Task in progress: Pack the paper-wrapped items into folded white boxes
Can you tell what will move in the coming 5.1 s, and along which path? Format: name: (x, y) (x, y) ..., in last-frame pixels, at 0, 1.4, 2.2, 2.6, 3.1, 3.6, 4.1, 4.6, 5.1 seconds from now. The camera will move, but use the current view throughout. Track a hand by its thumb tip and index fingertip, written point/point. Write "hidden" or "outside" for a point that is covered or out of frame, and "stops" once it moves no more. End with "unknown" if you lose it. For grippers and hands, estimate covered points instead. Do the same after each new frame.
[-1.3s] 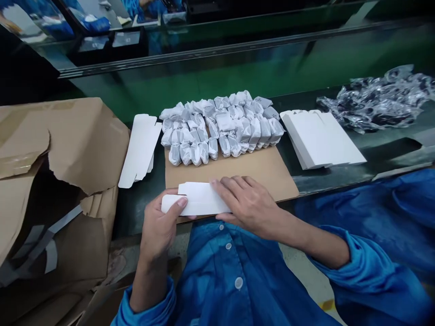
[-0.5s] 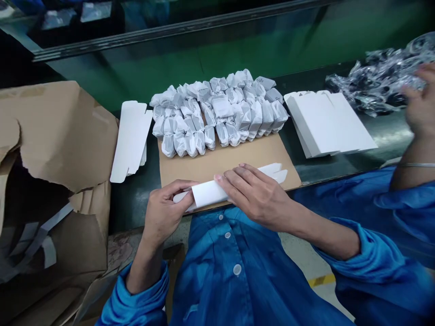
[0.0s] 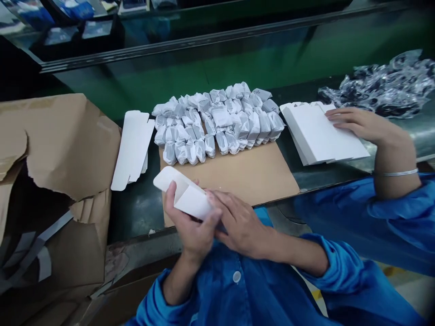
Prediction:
white folding box: (194, 199) (205, 231) (180, 197) (173, 198) (169, 202) (170, 202) (167, 204) (368, 120) (349, 128)
paper-wrapped item: (210, 145) (210, 145) (208, 151) (230, 173) (235, 177) (218, 192) hidden hidden hidden
left hand: (215, 206)/(170, 180) (216, 221)/(207, 191) (164, 185)/(141, 170) (199, 206)/(199, 188) (192, 205)/(212, 207) (200, 204)/(213, 208) (198, 202)/(208, 196) unknown
right hand: (210, 222)/(206, 193) (214, 217)/(202, 213) (217, 153)/(212, 156) (235, 168)/(231, 163) (239, 182)/(237, 170) (220, 199)/(218, 190) (207, 201)/(200, 174) outside/(405, 55) (339, 97)/(319, 91)

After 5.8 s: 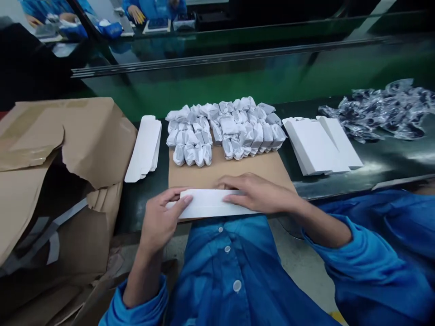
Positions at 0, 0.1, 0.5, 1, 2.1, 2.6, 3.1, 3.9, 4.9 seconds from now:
white folding box: (216, 202) (218, 199) (222, 200) (225, 192) (213, 207) (213, 221) (191, 194) (187, 198) (181, 198)
paper-wrapped item: (207, 154) (207, 154) (207, 154) (207, 154) (207, 154) (207, 154) (207, 154) (227, 176) (223, 196)
left hand: (190, 195)/(184, 185) (189, 190)/(188, 187) (196, 206)/(196, 197) (191, 190)/(189, 179) (224, 200)/(209, 182) (224, 210)/(213, 182) (184, 179)/(165, 169) (210, 209)/(221, 192) (206, 204)/(221, 205)
right hand: (225, 205)/(216, 191) (223, 208)/(214, 179) (228, 212)/(218, 183) (238, 186)/(230, 174) (217, 187)/(214, 181) (217, 198)/(212, 193) (210, 206)/(203, 184) (241, 183)/(233, 179) (224, 201)/(226, 174)

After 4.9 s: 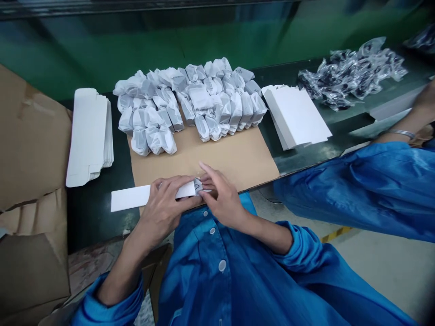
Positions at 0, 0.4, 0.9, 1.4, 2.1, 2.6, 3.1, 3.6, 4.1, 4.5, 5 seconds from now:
white folding box: (151, 195) (151, 196) (300, 118) (332, 111) (332, 111) (332, 111) (332, 111) hidden hidden hidden hidden
white folding box: (86, 137) (86, 137) (86, 137) (91, 133) (102, 125) (190, 197) (200, 187) (173, 192) (186, 207) (184, 210) (185, 221)
left hand: (181, 197)/(199, 196) (184, 191)/(188, 188) unknown
right hand: (202, 191)/(200, 160) (194, 191)/(199, 153) (352, 83)/(344, 42) (317, 72)/(306, 58) (132, 167)/(129, 153) (206, 204)/(190, 170) (218, 185)/(200, 174) (187, 215)/(182, 173) (196, 146)/(195, 161) (185, 188)/(180, 175) (188, 201)/(177, 196)

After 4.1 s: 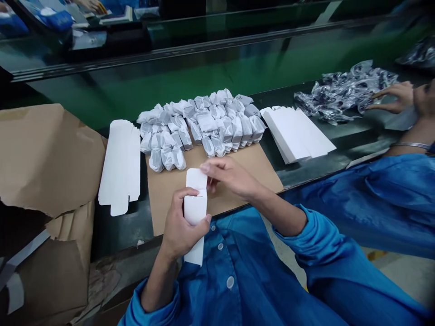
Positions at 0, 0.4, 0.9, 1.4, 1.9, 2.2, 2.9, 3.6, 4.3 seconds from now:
white folding box: (195, 216) (194, 219) (195, 228) (184, 208) (185, 211) (181, 203) (180, 202) (175, 204) (171, 208)
paper-wrapped item: (179, 158) (179, 158) (179, 158) (179, 158) (210, 181) (220, 173) (241, 167) (219, 192) (217, 200)
left hand: (204, 212)/(194, 194) (203, 209)/(192, 189) (204, 216)/(190, 186) (172, 191)/(158, 183) (182, 214)/(198, 197) (200, 211)/(203, 189) (204, 205)/(219, 209) (198, 205)/(214, 203) (210, 188)/(204, 191)
right hand: (204, 163)/(203, 175) (194, 198)/(190, 187) (197, 210)/(187, 205) (177, 173)/(180, 160) (218, 189)/(211, 177) (222, 181)/(218, 168) (247, 179)/(241, 167) (223, 200)/(217, 189) (225, 207)/(217, 199)

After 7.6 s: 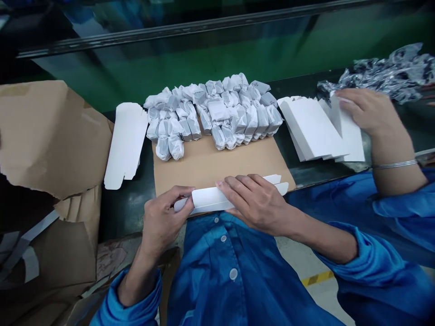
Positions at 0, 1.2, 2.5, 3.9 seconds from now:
white folding box: (224, 196) (201, 199) (180, 197) (177, 188)
paper-wrapped item: (176, 148) (176, 148) (173, 146) (223, 186)
left hand: (190, 197)/(193, 192) (211, 192)/(199, 172) (149, 176)/(146, 172) (206, 198)/(216, 204)
right hand: (227, 205)/(219, 182) (210, 198)/(200, 182) (169, 154)/(174, 139) (229, 191)/(219, 183)

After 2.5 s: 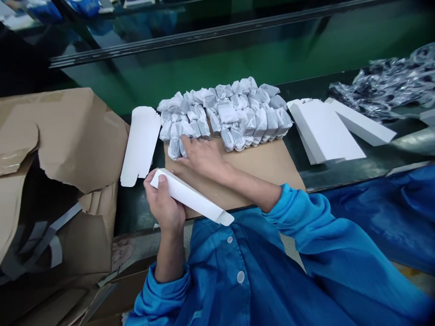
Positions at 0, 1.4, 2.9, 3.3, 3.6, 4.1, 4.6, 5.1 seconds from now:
white folding box: (190, 196) (185, 188) (418, 115) (354, 130) (354, 130) (354, 130) (354, 130) hidden
white folding box: (140, 145) (140, 145) hidden (138, 144) (193, 141) (216, 193) (220, 204) (223, 198)
paper-wrapped item: (185, 147) (231, 187) hidden hidden hidden hidden hidden hidden
left hand: (163, 175)/(160, 171) (215, 198)/(224, 204) unknown
right hand: (181, 154)/(185, 140) (238, 192)/(228, 183) (425, 73)/(392, 74) (329, 89)/(313, 75) (207, 168)/(203, 158) (220, 208)/(214, 176) (224, 218)/(213, 187) (234, 194)/(222, 182)

